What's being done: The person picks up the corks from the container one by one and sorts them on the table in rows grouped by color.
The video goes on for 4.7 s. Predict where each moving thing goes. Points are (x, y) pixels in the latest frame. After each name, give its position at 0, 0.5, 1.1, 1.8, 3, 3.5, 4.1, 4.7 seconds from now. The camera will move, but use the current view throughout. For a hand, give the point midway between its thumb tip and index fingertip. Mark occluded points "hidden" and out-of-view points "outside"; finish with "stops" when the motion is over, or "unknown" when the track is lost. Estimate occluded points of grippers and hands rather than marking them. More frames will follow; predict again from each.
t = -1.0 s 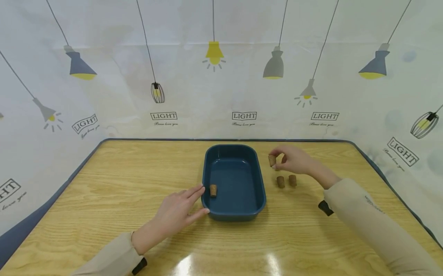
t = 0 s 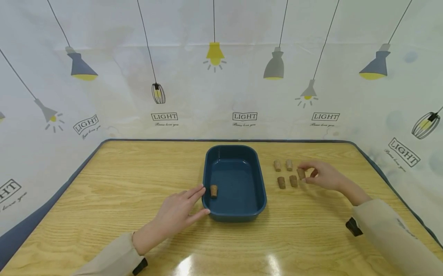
brown cork: (301, 173) (306, 179) (309, 181) stops
right hand: (297, 172) (303, 175) (304, 178) (303, 175) (262, 156) (236, 148) (216, 151) (212, 170)

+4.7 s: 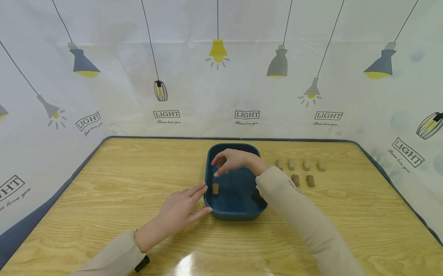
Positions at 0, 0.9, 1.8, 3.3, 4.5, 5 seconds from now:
brown cork: (215, 189) (215, 188) (215, 187) (237, 171) (270, 167) (288, 171)
right hand: (214, 168) (217, 186) (217, 187) (237, 170) (268, 169) (284, 170)

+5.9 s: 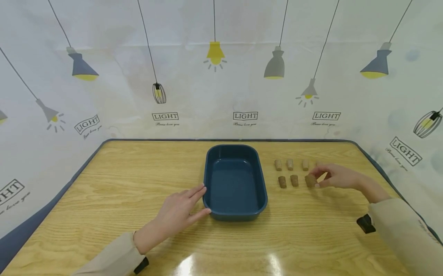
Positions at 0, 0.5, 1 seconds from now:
brown cork: (313, 179) (323, 179) (324, 181)
right hand: (308, 178) (318, 177) (320, 178)

